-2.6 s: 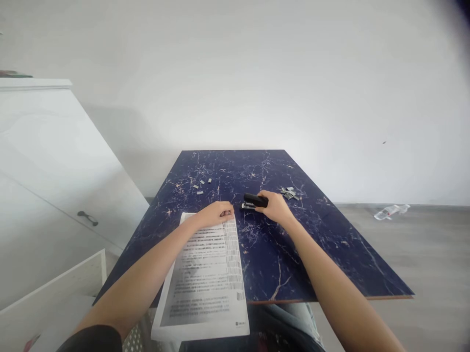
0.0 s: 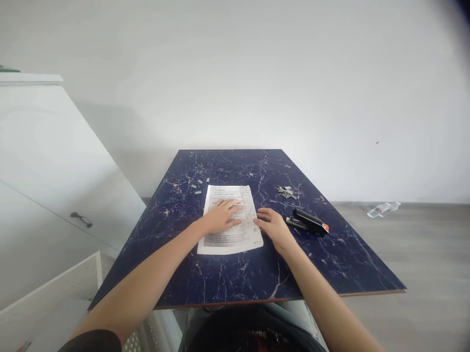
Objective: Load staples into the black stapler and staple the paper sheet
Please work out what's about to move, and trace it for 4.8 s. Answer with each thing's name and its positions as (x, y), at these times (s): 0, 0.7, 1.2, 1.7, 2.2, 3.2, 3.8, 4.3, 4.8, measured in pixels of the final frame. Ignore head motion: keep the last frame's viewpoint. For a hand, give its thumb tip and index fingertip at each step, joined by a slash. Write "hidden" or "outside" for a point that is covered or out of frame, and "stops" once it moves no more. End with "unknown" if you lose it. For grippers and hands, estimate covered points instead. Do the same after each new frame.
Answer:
black stapler: (308, 222) (308, 222) (301, 218) (282, 217) (270, 215) stops
printed paper sheets: (230, 219) (243, 194) (238, 191) (237, 189) (235, 197) (239, 199) stops
left hand: (241, 221)/(246, 209) (228, 200)/(228, 200) (224, 197)/(222, 191) (224, 196)/(223, 191) (224, 199)/(223, 194) (228, 201)/(227, 196) stops
right hand: (253, 219)/(257, 212) (267, 206)/(267, 196) (291, 213)/(292, 208) (279, 219)/(273, 209) (265, 217)/(261, 205) (270, 210)/(265, 208) stops

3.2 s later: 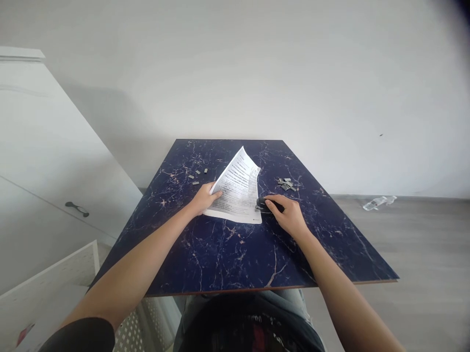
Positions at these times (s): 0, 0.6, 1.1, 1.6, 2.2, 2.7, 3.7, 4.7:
right hand: (269, 201)/(264, 200) (269, 201)/(263, 199) (273, 198)/(268, 197) (270, 200)/(266, 200) (271, 197)/(267, 199) (256, 184)/(259, 189) (255, 193)/(253, 191) (253, 193)/(251, 191)

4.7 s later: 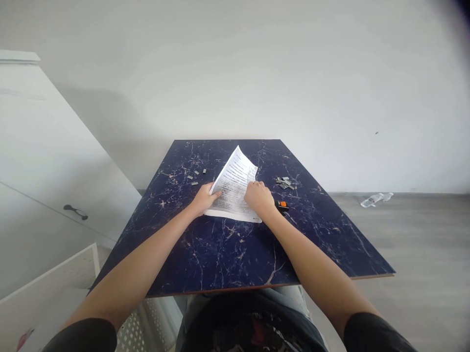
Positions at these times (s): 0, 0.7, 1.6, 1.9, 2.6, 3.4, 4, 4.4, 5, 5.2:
black stapler: (276, 206) (266, 206) (267, 208) (269, 207) (270, 208) (268, 208) (269, 208) (273, 206) (243, 195) (242, 195)
printed paper sheets: (235, 189) (229, 185) (229, 191) (228, 191) (228, 199) (215, 227) (201, 242) (197, 244) stops
left hand: (224, 192)/(224, 186) (218, 189)/(218, 183) (216, 195)/(214, 176) (216, 197)/(220, 183) (227, 208)/(236, 202) (232, 218)/(239, 215) (233, 218)/(234, 218) (233, 216)/(227, 218) (230, 206)/(226, 208) (229, 203)/(226, 205)
right hand: (252, 192)/(250, 190) (259, 184)/(258, 189) (261, 188)/(260, 194) (263, 188)/(262, 193) (263, 188)/(262, 193) (262, 188)/(261, 195) (260, 189)/(261, 195) (267, 213)/(271, 207) (240, 199)/(235, 191) (240, 198)/(235, 186)

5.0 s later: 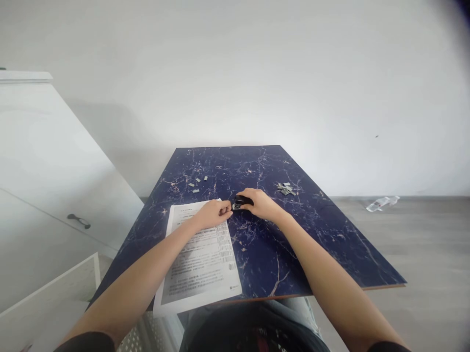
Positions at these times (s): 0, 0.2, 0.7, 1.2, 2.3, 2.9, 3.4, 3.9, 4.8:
left hand: (231, 214)/(227, 216) (230, 212)/(228, 213) (231, 209)/(230, 203) (231, 209)/(230, 204) (231, 209)/(231, 204) (229, 209)/(226, 210) (228, 210)/(228, 206) (229, 210)/(229, 203) (216, 193)/(219, 192)
right hand: (242, 207)/(237, 199) (242, 206)/(236, 194) (262, 200)/(256, 198) (261, 201)/(253, 199) (261, 202)/(253, 199) (260, 201)/(254, 198) (256, 197)/(252, 190) (248, 210)/(249, 205) (252, 196)/(238, 194)

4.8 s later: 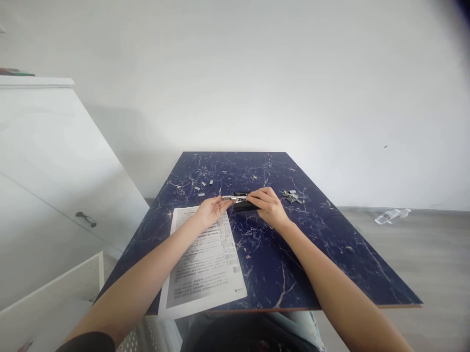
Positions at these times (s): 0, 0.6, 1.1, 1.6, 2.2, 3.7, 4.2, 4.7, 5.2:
black stapler: (245, 201) (242, 202) (252, 200) (245, 212) stops
small strip of staples: hidden hidden hidden (225, 200) (234, 207) hidden (219, 194) (218, 201) hidden
left hand: (222, 197)/(225, 197) (222, 196)/(227, 196) (216, 189)/(217, 188) (226, 196)/(228, 189) (232, 205)/(232, 202) (214, 190)/(219, 201) (217, 191)/(219, 203) (224, 202)/(222, 204) (231, 208)/(228, 208)
right hand: (258, 202)/(245, 200) (252, 207)/(240, 204) (252, 207)/(252, 200) (248, 221)/(248, 213) (243, 210)/(240, 202) (303, 191)/(304, 193) (252, 216)/(251, 207) (252, 221)/(251, 212) (252, 222)/(250, 212)

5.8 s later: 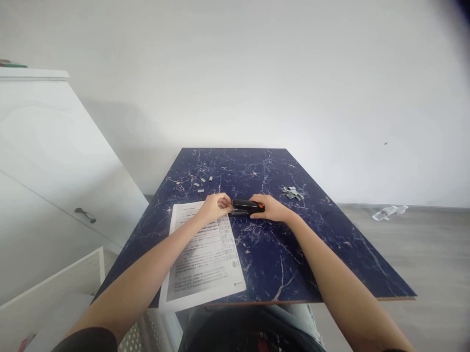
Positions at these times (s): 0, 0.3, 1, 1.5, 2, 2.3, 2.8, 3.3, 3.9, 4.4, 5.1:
black stapler: (247, 207) (247, 207) (247, 208) (247, 207) (248, 206) (248, 207) (248, 207) (246, 207) (265, 206) (284, 214) (313, 225)
left hand: (233, 210)/(231, 206) (233, 210)/(230, 205) (233, 210)/(231, 206) (234, 210)/(231, 207) (234, 210)/(231, 207) (233, 210)/(232, 207) (232, 210)/(232, 207) (222, 206)/(224, 211) stops
right hand: (251, 217)/(250, 208) (254, 213)/(249, 203) (253, 215)/(245, 204) (255, 216)/(248, 203) (259, 216)/(250, 203) (258, 216)/(250, 203) (256, 215)/(249, 203) (244, 212)/(239, 201) (263, 211)/(266, 206) unknown

